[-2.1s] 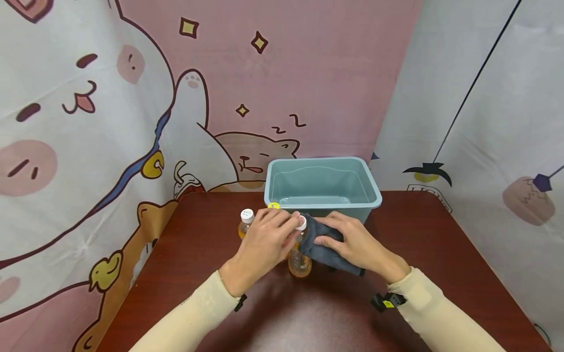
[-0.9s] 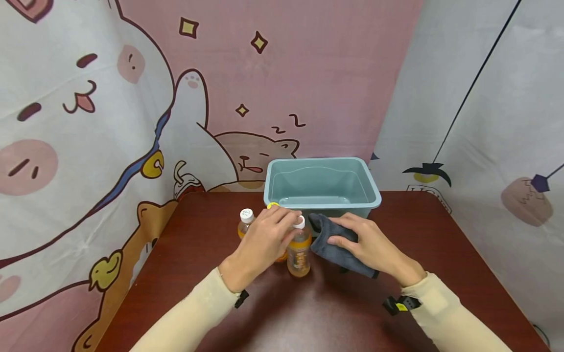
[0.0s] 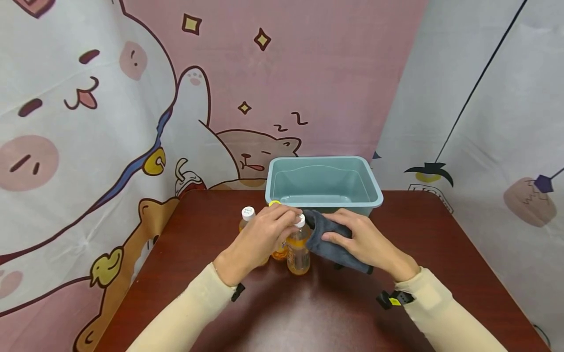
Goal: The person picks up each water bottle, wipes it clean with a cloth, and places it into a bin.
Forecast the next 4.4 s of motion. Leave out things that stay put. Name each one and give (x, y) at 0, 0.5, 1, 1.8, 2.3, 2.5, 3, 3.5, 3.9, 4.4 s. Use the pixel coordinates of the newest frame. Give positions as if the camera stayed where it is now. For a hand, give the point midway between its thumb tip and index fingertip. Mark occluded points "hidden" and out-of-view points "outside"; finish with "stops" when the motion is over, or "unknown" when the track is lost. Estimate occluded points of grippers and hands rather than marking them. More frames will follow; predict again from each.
dark gray cloth: (336, 243) (331, 242) (329, 244) (334, 257) (333, 266) (334, 267) (333, 269) (333, 269) (333, 265) (335, 258)
right hand: (327, 229) (319, 227) (318, 230) (320, 244) (318, 257) (319, 259) (320, 258) (318, 256) (319, 250) (318, 243)

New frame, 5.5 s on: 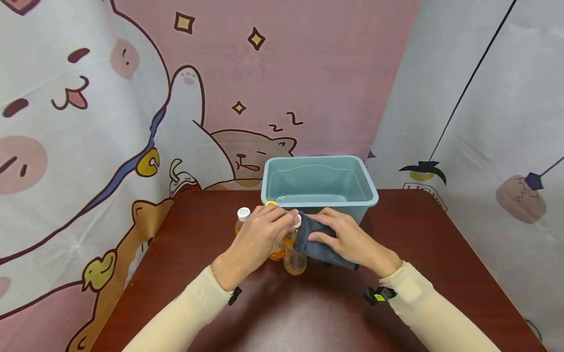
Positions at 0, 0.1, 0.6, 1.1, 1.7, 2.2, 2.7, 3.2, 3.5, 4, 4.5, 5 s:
dark gray cloth: (324, 242) (325, 243) (326, 247) (329, 254) (328, 268) (328, 269) (328, 266) (330, 260) (330, 256) (330, 251) (324, 243) (324, 243)
right hand: (312, 229) (313, 229) (314, 233) (316, 242) (315, 259) (315, 258) (315, 254) (314, 247) (315, 243) (316, 235) (312, 227) (312, 230)

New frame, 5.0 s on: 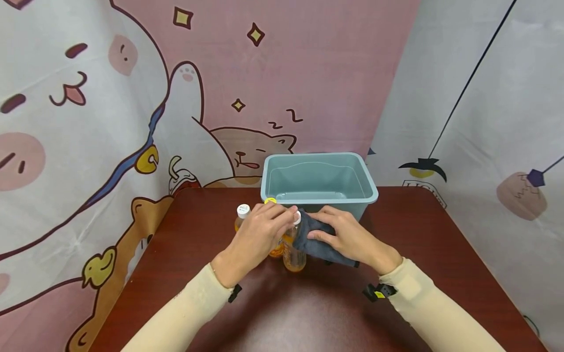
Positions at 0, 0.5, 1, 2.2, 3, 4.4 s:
dark gray cloth: (324, 241) (327, 245) (329, 249) (327, 263) (327, 265) (336, 257)
right hand: (312, 227) (314, 231) (315, 236) (314, 255) (315, 257) (326, 248)

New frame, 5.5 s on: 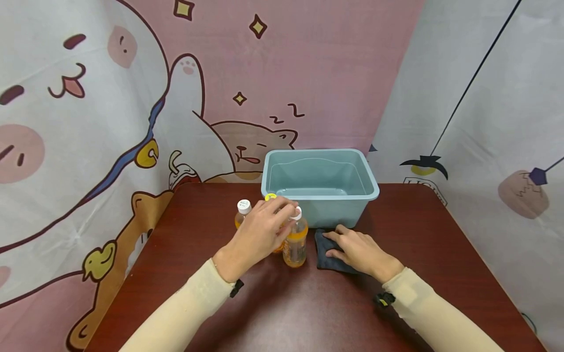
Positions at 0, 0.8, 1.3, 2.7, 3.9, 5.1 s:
white-capped orange drink bottle: (295, 241) (296, 240) (296, 241) (304, 179) (284, 161) (283, 176)
left hand: (303, 219) (304, 219) (305, 220) (314, 141) (295, 138) (293, 151)
right hand: (331, 246) (330, 241) (356, 200) (368, 189) unknown

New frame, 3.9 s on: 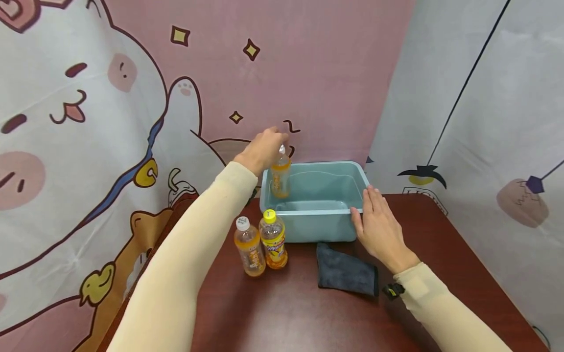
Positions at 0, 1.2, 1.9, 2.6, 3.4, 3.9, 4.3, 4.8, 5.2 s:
white-capped orange drink bottle: (281, 175) (281, 189) stops
yellow-capped bottle with yellow label: (273, 242) (273, 242) (273, 242) (273, 242) (273, 242) (273, 243) (277, 247) (281, 252) (280, 252)
left hand: (291, 152) (290, 165) (289, 182) (284, 216) (281, 217) (281, 219) (284, 223) (288, 230) (287, 228)

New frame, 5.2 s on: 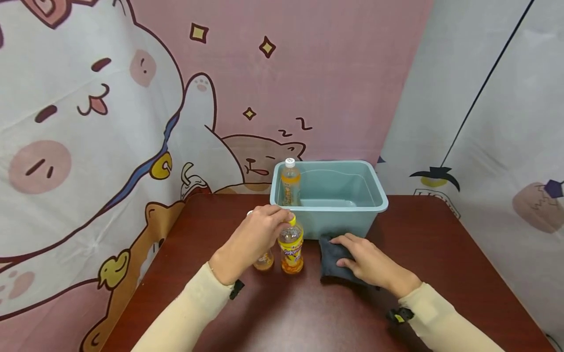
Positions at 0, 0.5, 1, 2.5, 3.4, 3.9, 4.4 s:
dark gray cloth: (348, 265) (336, 250) (322, 243) (321, 273) (320, 267) (320, 258) (321, 247)
right hand: (340, 254) (331, 236) (316, 229) (314, 262) (312, 251) (313, 243) (313, 230)

